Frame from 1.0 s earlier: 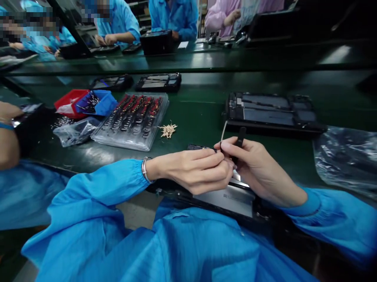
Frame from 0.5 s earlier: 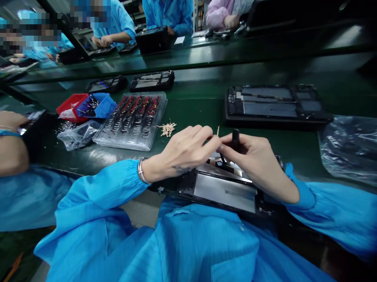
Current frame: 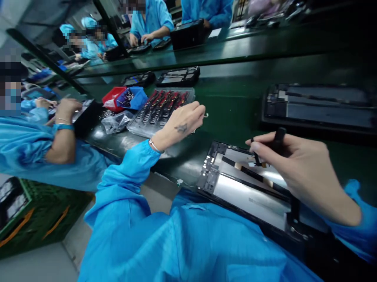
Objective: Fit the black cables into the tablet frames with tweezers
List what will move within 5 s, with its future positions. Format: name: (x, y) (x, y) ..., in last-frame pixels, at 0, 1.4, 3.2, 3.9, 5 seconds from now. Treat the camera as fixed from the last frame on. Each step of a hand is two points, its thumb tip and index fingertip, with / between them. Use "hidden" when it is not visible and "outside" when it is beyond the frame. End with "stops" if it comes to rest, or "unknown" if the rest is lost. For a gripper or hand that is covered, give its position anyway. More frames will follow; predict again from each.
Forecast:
black tweezers: (278, 141) (316, 132) (303, 157) (290, 152) (320, 173)
black flat cable: (256, 153) (285, 132) (235, 178) (260, 126) (276, 154)
left hand: (203, 117)/(200, 119) (272, 129)/(264, 127) (213, 177)/(210, 163) (265, 135)/(255, 143) (247, 159)/(252, 160)
right hand: (251, 144)/(249, 146) (268, 130)/(270, 139) (257, 153)/(259, 159) (252, 146)/(253, 150) (288, 169)/(295, 178)

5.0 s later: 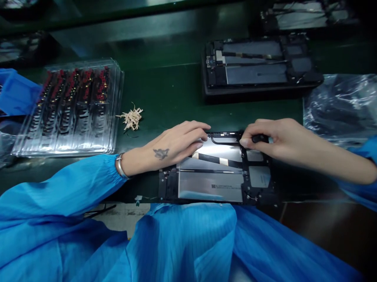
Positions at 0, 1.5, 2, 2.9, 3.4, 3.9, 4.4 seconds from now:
black tweezers: (259, 139) (264, 135) (258, 141) (309, 142) (238, 216) (238, 204) hidden
open tablet frame: (215, 168) (215, 168) (215, 168) (215, 168) (213, 166) (214, 160) hidden
black flat cable: (224, 143) (227, 142) (227, 141) (238, 156) (238, 156) (238, 156) hidden
left hand: (201, 146)/(206, 143) (201, 149)/(212, 140) (201, 149)/(213, 139) (219, 143)/(232, 138) (221, 128)/(212, 133) (228, 128)/(224, 124) (252, 108)/(226, 117)
right hand: (236, 143)/(242, 147) (239, 140)/(246, 144) (242, 141)/(245, 146) (273, 138)/(254, 135) (234, 224)/(216, 181) (220, 201)/(204, 201) unknown

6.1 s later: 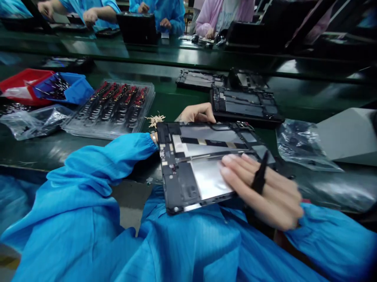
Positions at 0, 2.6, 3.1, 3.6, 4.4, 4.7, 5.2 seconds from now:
black tweezers: hidden (226, 148) (267, 152) outside (353, 168) (362, 171) (351, 171)
open tablet frame: (212, 163) (170, 74) stops
open tablet frame: (202, 80) (237, 70) (230, 100) (217, 147) (216, 169) stops
left hand: (214, 129)/(213, 121) (241, 64)/(238, 65) unknown

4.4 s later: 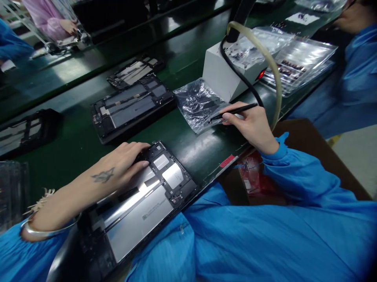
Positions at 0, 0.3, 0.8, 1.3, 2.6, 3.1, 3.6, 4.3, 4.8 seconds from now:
black tweezers: (236, 110) (240, 110) (235, 115) (247, 107) hidden outside (145, 153) (118, 155) (115, 157)
left hand: (147, 164)/(149, 149) (146, 164)/(149, 149) (146, 165)/(149, 149) (148, 165)/(150, 149) (298, 129)/(300, 125) (342, 127)/(356, 108) (113, 184)/(121, 174) (119, 182)/(130, 176) (119, 181)/(130, 177)
right hand: (221, 114)/(220, 114) (225, 112)/(224, 113) (221, 118)/(219, 117) (233, 108)/(231, 109) unknown

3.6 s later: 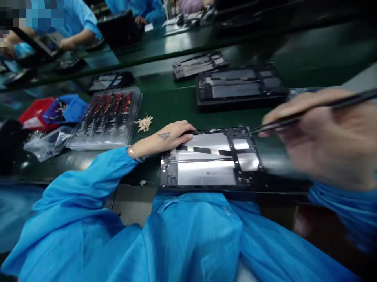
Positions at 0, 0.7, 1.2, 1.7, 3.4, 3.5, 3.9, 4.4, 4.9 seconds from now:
black tweezers: (318, 112) (222, 115) (219, 115) (220, 116) hidden (186, 122) (196, 117) (197, 128) (197, 120)
black flat cable: hidden hidden hidden hidden hidden (181, 144) (180, 113) (183, 131) (174, 115)
beige backing strip: hidden hidden hidden hidden hidden hidden (179, 107) (180, 115) (149, 120)
left hand: (191, 136)/(193, 134) (194, 138)/(197, 139) (195, 137)/(197, 139) (194, 137)/(197, 139) (109, 93)/(116, 90) (126, 91)/(142, 94) (187, 152)/(189, 146) (172, 125)/(172, 133) (139, 121)/(146, 119)
right hand: (253, 110)/(248, 115) (206, 122)/(208, 126) stops

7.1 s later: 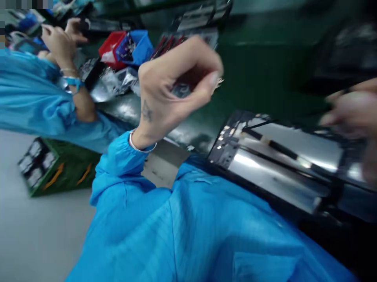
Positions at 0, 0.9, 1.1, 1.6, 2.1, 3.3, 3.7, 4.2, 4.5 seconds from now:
black flat cable: hidden (274, 126) (340, 98) (329, 38) (312, 138) (319, 143) (322, 143) (319, 143) (317, 144)
left hand: (221, 84)/(222, 95) (225, 144)/(224, 131) (336, 103)/(276, 111) (365, 59)/(320, 87) (268, 105)/(274, 101) (278, 135)/(282, 138) (281, 138)/(286, 138) (280, 137)/(299, 135) (280, 136)/(299, 135)

